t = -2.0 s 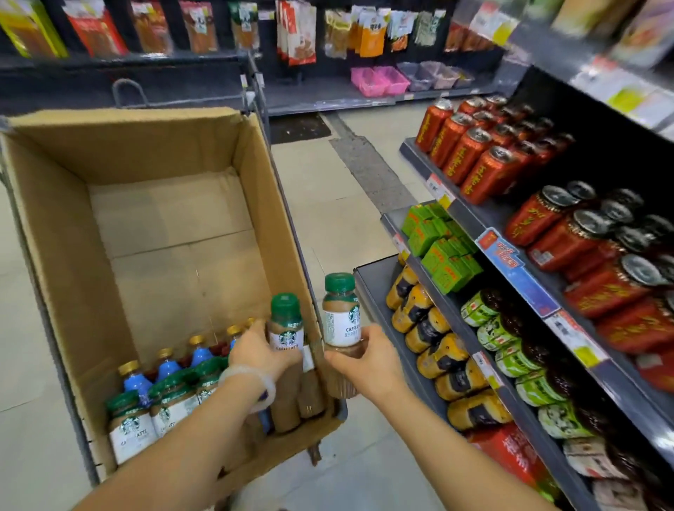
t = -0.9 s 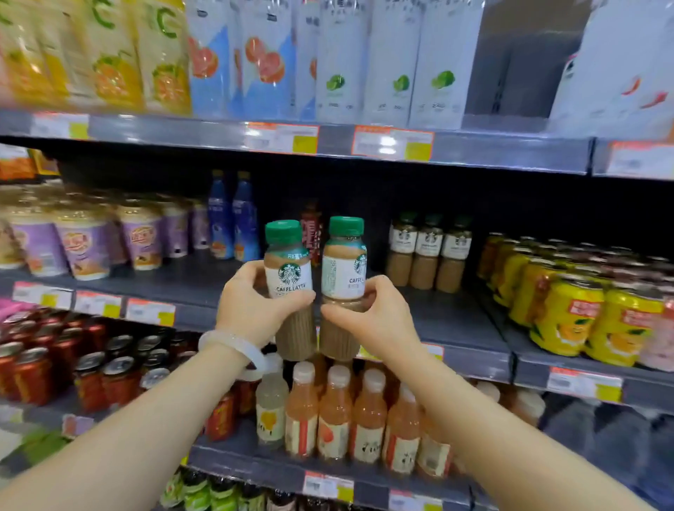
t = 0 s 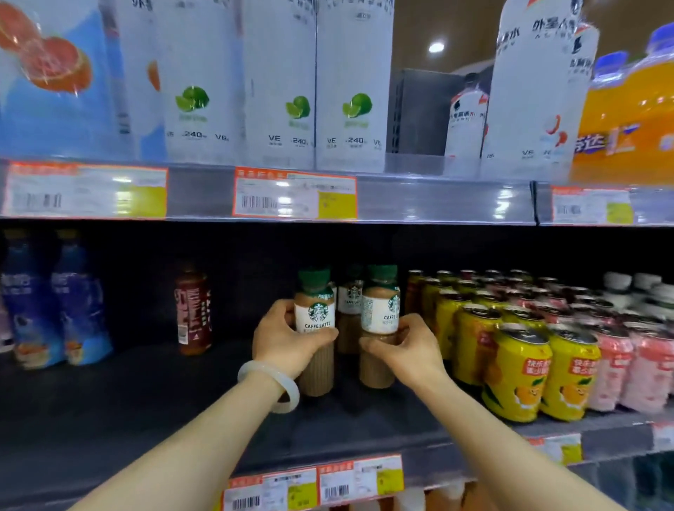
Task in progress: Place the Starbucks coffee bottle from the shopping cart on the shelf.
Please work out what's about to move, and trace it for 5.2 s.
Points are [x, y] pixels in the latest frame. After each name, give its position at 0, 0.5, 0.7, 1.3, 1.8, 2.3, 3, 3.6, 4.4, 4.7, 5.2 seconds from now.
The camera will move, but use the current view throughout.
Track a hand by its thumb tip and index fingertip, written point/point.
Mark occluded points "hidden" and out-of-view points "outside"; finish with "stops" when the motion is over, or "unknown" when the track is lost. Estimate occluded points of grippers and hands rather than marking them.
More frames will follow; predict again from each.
Starbucks latte bottle with green cap: [315, 332] [303, 326] [297, 325] [288, 322] stops
Starbucks latte bottle with green cap: [380, 326] [355, 326] [341, 324] [334, 322] [330, 322] [323, 321] stops
left hand: [336, 328]/[310, 308] [322, 324]/[301, 306] [314, 324]/[294, 308] [303, 321]/[284, 304] [303, 328]/[281, 301] [300, 341]/[283, 314] [301, 352]/[275, 319] [178, 450]/[173, 397] unknown
right hand: [357, 341]/[386, 327] [333, 340]/[362, 325] [322, 336]/[350, 323] [324, 352]/[339, 322] [315, 355]/[337, 321] [308, 352]/[330, 326] [309, 358]/[333, 327] [190, 448]/[195, 394] unknown

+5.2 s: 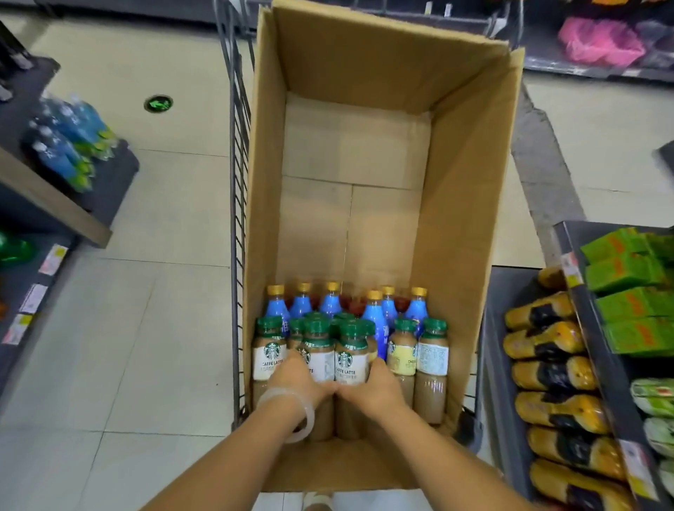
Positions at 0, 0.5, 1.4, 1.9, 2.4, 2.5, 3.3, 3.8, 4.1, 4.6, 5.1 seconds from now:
Starbucks latte bottle with green cap: [317, 374] [391, 316] hidden hidden hidden hidden hidden hidden hidden hidden hidden
Starbucks latte bottle with green cap: [352, 376] [437, 331] hidden hidden hidden hidden hidden hidden hidden hidden hidden
left hand: [340, 385]/[309, 360] [410, 332]/[377, 296] unknown
right hand: [331, 384]/[356, 364] [413, 341]/[441, 324] unknown

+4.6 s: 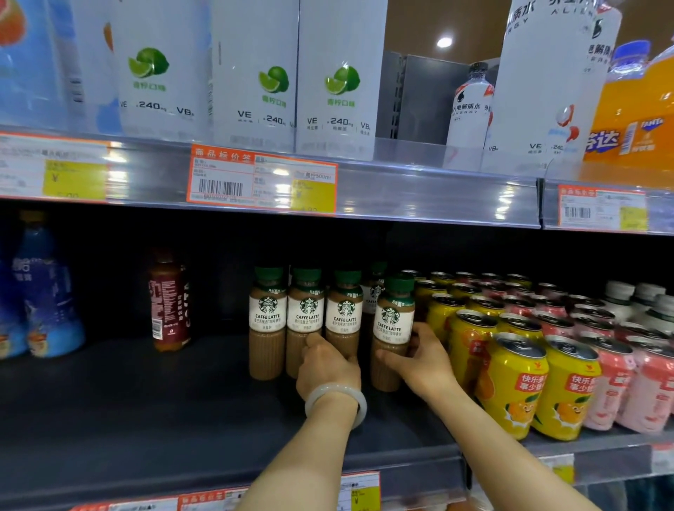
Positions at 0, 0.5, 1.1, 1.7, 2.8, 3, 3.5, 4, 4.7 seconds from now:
Starbucks latte bottle with green cap: [393, 333] [386, 329] [381, 323] [380, 322] [379, 321] [380, 322] [387, 326] stops
left hand: [350, 351]/[322, 344] [348, 349]/[336, 357] [353, 348]/[343, 352] [355, 340]/[348, 344] [288, 343]/[259, 321] [288, 344]/[260, 321] [279, 356]/[244, 327] outside/[60, 456] unknown
right hand: [378, 352]/[400, 323] [374, 346]/[397, 322] [371, 341]/[391, 322] [368, 340]/[388, 323] [340, 355]/[390, 320] [339, 354]/[392, 316] [359, 364]/[401, 336] outside/[143, 442] unknown

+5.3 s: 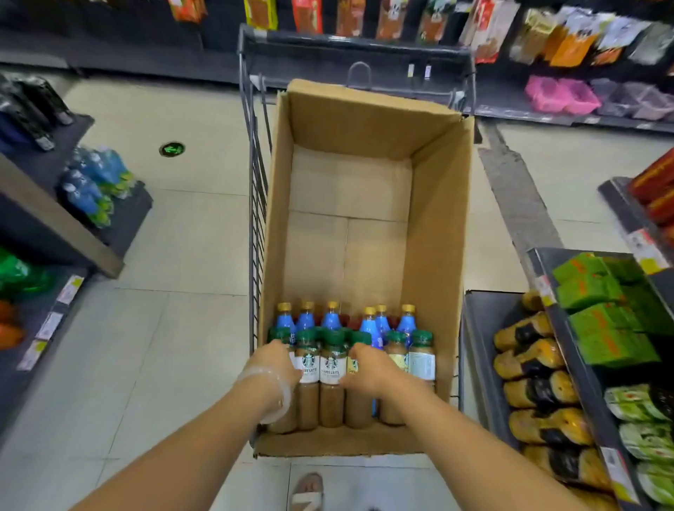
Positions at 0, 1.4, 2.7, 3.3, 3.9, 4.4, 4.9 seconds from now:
Starbucks latte bottle with green cap: [280, 379] [292, 377] outside hidden hidden hidden hidden
Starbucks latte bottle with green cap: [333, 377] [342, 378] outside hidden hidden hidden hidden
left hand: [302, 368]/[291, 360] [301, 380]/[276, 363] outside unknown
right hand: [339, 377]/[352, 352] [331, 385]/[345, 331] unknown

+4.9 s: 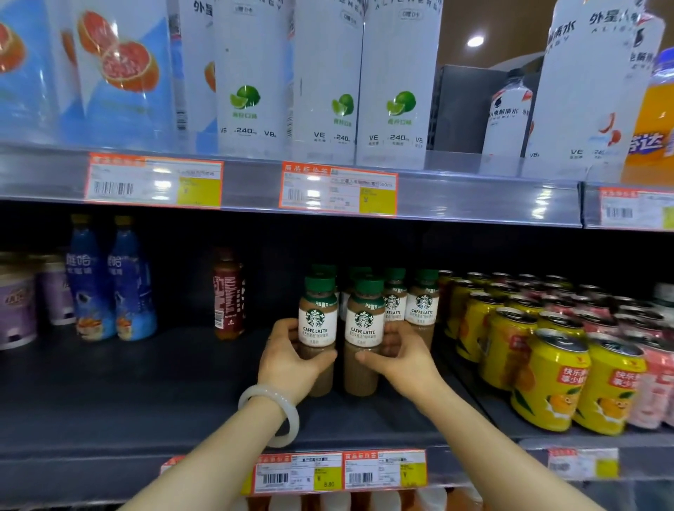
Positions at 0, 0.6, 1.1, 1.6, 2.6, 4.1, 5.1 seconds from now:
left hand: [335, 351]/[306, 318] [333, 356]/[310, 326] [331, 356]/[309, 326] [317, 372]/[294, 333] unknown

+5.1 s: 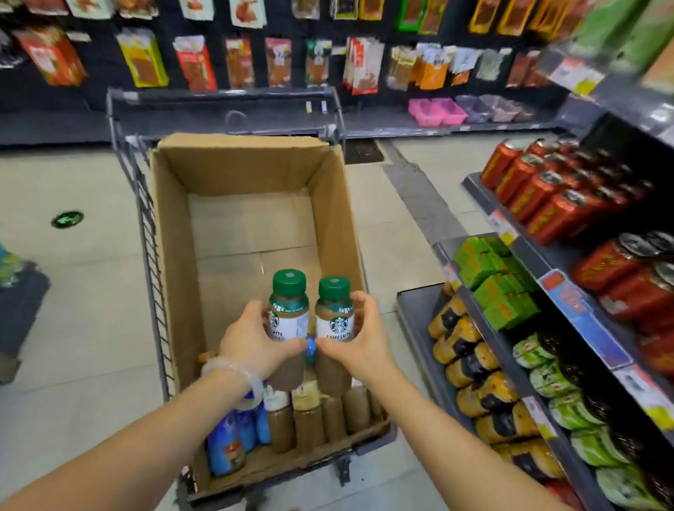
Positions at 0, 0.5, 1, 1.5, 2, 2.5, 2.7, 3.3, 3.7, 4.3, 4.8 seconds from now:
Starbucks latte bottle with green cap: [289, 330] outside hidden hidden hidden hidden hidden hidden hidden hidden hidden
Starbucks latte bottle with green cap: [334, 335] outside hidden hidden hidden hidden hidden hidden hidden hidden hidden
left hand: [311, 340]/[280, 316] outside unknown
right hand: [316, 344]/[343, 298] outside unknown

